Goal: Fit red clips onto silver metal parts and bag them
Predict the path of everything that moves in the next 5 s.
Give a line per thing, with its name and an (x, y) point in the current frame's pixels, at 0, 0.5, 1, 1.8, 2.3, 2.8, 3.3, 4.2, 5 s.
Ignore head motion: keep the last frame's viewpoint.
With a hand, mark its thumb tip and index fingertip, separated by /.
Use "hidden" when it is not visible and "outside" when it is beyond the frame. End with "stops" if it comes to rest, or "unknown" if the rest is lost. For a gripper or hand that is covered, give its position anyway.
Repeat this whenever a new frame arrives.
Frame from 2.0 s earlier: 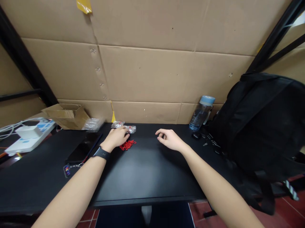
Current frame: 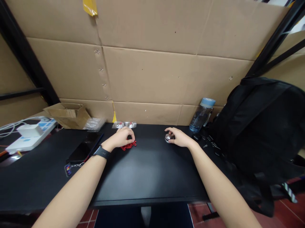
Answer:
silver metal disc: (168, 137) (167, 136) (159, 134) (151, 136) (151, 136) (152, 136) (153, 140) (153, 145) (160, 144)
small red clip: hidden hidden (142, 134) (149, 136) (150, 136) (152, 137) (151, 141) (155, 144) (162, 142)
left hand: (134, 141)/(133, 142) (134, 140)/(133, 141) (142, 134)/(141, 135) (149, 136)/(149, 137) (150, 136)/(150, 137) (150, 136)/(151, 137) (149, 135)/(151, 135) (153, 150)/(156, 141) (94, 127)/(90, 124)
right hand: (170, 142)/(165, 132) (168, 141)/(164, 131) (160, 140)/(159, 131) (150, 143)/(154, 135) (150, 143)/(153, 138) (153, 138)/(153, 139) (155, 141)/(156, 143) (158, 142)/(159, 144) (164, 139)/(164, 140)

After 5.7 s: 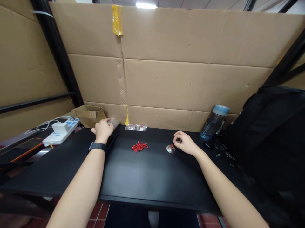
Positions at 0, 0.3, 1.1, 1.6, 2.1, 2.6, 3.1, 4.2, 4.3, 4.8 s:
silver metal disc: hidden (178, 145) (178, 144) (178, 143) (175, 140) (165, 136) (161, 139) (162, 140) (161, 140) (163, 142)
small red clip: hidden hidden hidden hidden (154, 137) (158, 138) (158, 139) (160, 141) (160, 141) (162, 142)
small clear plastic bag: (112, 122) (130, 115) (176, 133) stops
left hand: (111, 124)/(111, 120) (129, 122)/(132, 116) (148, 146)/(149, 146) (146, 145)/(147, 146) (154, 137)/(154, 138) (159, 140)/(159, 139) (159, 139)/(160, 140) (159, 141)/(161, 143) (159, 140)/(160, 142) (161, 141)/(162, 142)
right hand: (176, 142)/(175, 144) (178, 141)/(177, 142) (181, 149)/(179, 144) (180, 148)/(176, 140) (179, 145)/(175, 136) (167, 144)/(166, 133) (162, 146)/(163, 134) (161, 148)/(164, 141) (162, 148)/(163, 142) (164, 142)/(164, 145)

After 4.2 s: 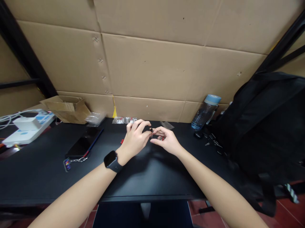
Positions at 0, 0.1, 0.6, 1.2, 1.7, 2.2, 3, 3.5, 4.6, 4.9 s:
silver metal disc: (152, 133) (152, 133) (154, 135) (152, 138) (154, 145) (152, 145) (151, 150) stops
small red clip: (151, 134) (150, 134) (153, 135) (154, 138) (155, 142) (154, 144) (151, 147) stops
small clear plastic bag: (167, 125) (167, 125) (167, 125) (167, 125) (167, 125) (167, 125) (165, 125) (162, 128) (162, 130) (158, 127)
left hand: (149, 134)/(151, 136) (149, 133)/(151, 135) (152, 134)/(152, 135) (154, 145)/(154, 137) (155, 143)/(155, 141) (155, 147)/(155, 144) (152, 148)/(151, 148) stops
right hand: (151, 141)/(154, 134) (152, 141)/(154, 134) (155, 135)/(155, 138) (156, 138)/(157, 139) (157, 140)/(157, 141) (156, 142)/(156, 143) (167, 130)/(166, 128) (170, 132)/(164, 129) (170, 134)/(168, 132) (160, 134)/(162, 132)

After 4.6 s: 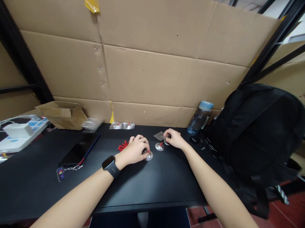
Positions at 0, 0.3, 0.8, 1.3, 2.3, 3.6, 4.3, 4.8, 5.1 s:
silver metal disc: (160, 147) (160, 147) (159, 147) (159, 147) (157, 135) (152, 139) (157, 135) (155, 141) (155, 143)
silver metal disc: (149, 156) (149, 156) (149, 156) (148, 156) (149, 140) (150, 139) (155, 136) (154, 141) (153, 143)
small red clip: (161, 144) (161, 144) (161, 145) (160, 145) (158, 135) (154, 139) (154, 141) stops
small red clip: (148, 152) (148, 152) (149, 152) (149, 148) (147, 140) (147, 140) (154, 138) (153, 143) (152, 144)
small clear plastic bag: (160, 136) (156, 133) (154, 138) (157, 134) (154, 133) (156, 132) (153, 133) (150, 141) (151, 145)
left hand: (149, 153)/(148, 154) (149, 153)/(148, 154) (149, 153)/(150, 155) (149, 152)/(149, 155) (146, 138)/(146, 141) (147, 141)/(147, 140) (143, 142)/(146, 139) (144, 146)/(148, 138) (148, 155)/(150, 150)
right hand: (168, 139)/(165, 137) (158, 139)/(159, 137) (163, 145)/(162, 145) (162, 146)/(159, 147) (159, 135)/(158, 137) (152, 144)/(149, 134) (158, 138)/(155, 133) (156, 142)/(152, 136) (156, 139)/(153, 135)

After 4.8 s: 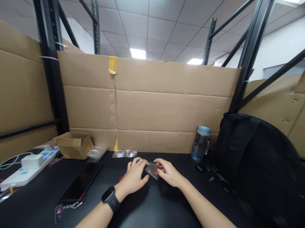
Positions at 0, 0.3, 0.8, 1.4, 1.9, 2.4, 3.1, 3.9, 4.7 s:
silver metal disc: (157, 170) (157, 172) (157, 171) (157, 171) (158, 167) (162, 182) (157, 183) (154, 182) (151, 179)
silver metal disc: (156, 170) (156, 172) (156, 171) (156, 171) (157, 167) (162, 183) (157, 184) (154, 184) (151, 180)
small red clip: (157, 171) (157, 171) (157, 171) (156, 170) (162, 166) (164, 178) hidden hidden hidden
small clear plastic bag: (152, 170) (153, 175) (153, 178) (153, 178) (150, 174) (150, 174) (149, 176) stops
left hand: (146, 176)/(150, 167) (150, 187)/(152, 181) (154, 195)/(157, 190) (154, 194)/(160, 181) (152, 198)/(159, 186) (150, 201)/(154, 191) (146, 218)/(158, 193) (146, 215)/(158, 193) (142, 209)/(154, 196)
right hand: (159, 171)/(154, 164) (158, 167)/(155, 163) (158, 167)/(155, 164) (158, 167)/(155, 164) (158, 168)/(156, 163) (164, 187)/(162, 184) (160, 188)/(159, 185) (157, 186)/(156, 183) (154, 173)/(158, 171)

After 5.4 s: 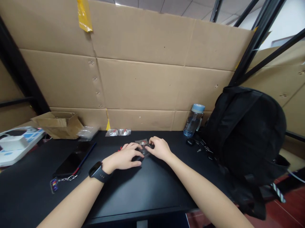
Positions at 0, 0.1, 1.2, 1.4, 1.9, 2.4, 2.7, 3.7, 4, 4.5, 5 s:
left hand: (140, 164)/(144, 158) (140, 159)/(143, 155) (138, 146)/(138, 144) (137, 148)/(138, 143) (140, 151)/(141, 153) (141, 156)/(143, 149) (141, 156)/(140, 152) (139, 151)/(145, 149) (141, 148)/(144, 147) (139, 149)/(141, 143) (140, 151)/(140, 150)
right hand: (147, 146)/(150, 145) (149, 144)/(151, 144) (152, 145)/(151, 140) (152, 147)/(149, 141) (148, 154)/(145, 149) (148, 154)/(144, 149) (148, 154)/(142, 150) (149, 148)/(144, 145) (150, 146)/(147, 145) (150, 153)/(149, 139) (147, 156)/(143, 151)

